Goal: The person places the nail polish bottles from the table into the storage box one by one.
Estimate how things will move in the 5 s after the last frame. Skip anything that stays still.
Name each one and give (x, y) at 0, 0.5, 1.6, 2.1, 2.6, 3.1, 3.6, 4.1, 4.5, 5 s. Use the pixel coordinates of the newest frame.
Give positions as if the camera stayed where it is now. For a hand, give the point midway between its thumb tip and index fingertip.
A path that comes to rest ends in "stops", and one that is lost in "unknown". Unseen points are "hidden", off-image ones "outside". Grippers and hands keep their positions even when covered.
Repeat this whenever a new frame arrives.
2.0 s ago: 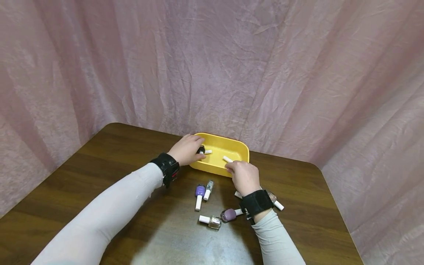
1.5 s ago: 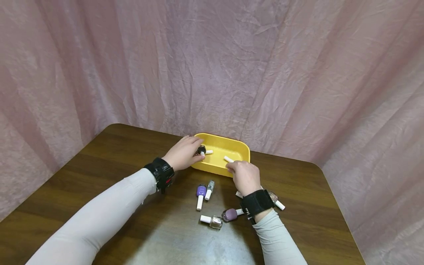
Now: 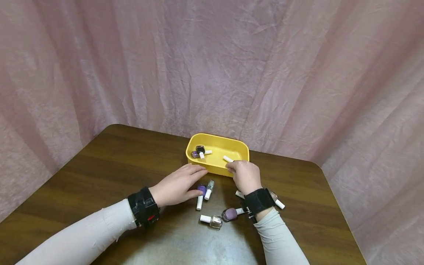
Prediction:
violet nail polish bottle with white cap: (201, 196) (201, 196) (201, 196) (202, 197) (202, 197) (202, 197) (202, 196) (203, 188) (206, 176) (210, 161)
left hand: (204, 182) (203, 192) (203, 196) (204, 197) (204, 197) (204, 197) (203, 195) (204, 187) (208, 176) (211, 162)

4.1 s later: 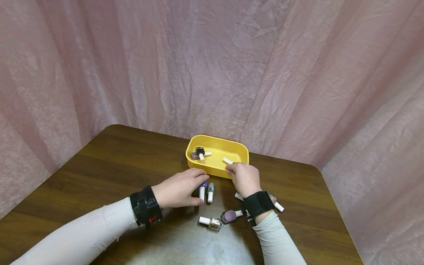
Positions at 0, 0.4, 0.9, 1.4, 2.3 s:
violet nail polish bottle with white cap: (203, 189) (206, 177) (210, 162) (213, 152) (211, 152)
left hand: (204, 189) (208, 178) (211, 163) (214, 154) (213, 151)

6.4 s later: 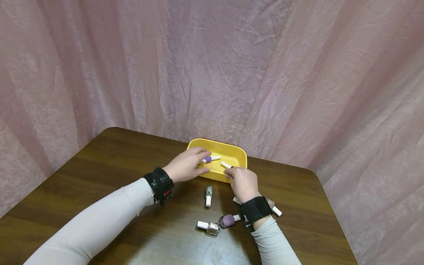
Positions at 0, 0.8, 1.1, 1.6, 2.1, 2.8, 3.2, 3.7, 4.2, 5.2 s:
left hand: (208, 162) (210, 170) (211, 174) (212, 181) (214, 187) (213, 194) (212, 197) (211, 198) (212, 198) (215, 197)

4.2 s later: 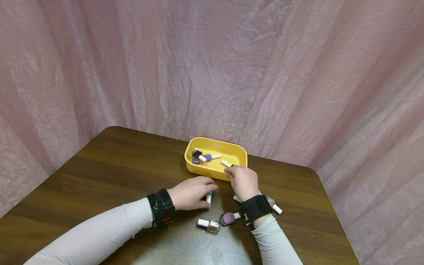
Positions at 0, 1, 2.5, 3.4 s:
silver-green glitter nail polish bottle: (209, 195) (212, 195) (217, 167) (217, 157)
left hand: (212, 197) (215, 196) (220, 167) (219, 156)

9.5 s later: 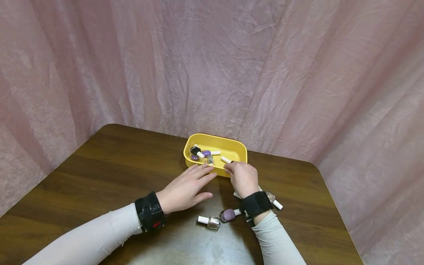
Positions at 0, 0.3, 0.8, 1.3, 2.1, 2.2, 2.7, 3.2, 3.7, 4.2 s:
left hand: (212, 185) (214, 194) (217, 207) (218, 214) (212, 222) (211, 222) (210, 224) (210, 225) (210, 225) (211, 221)

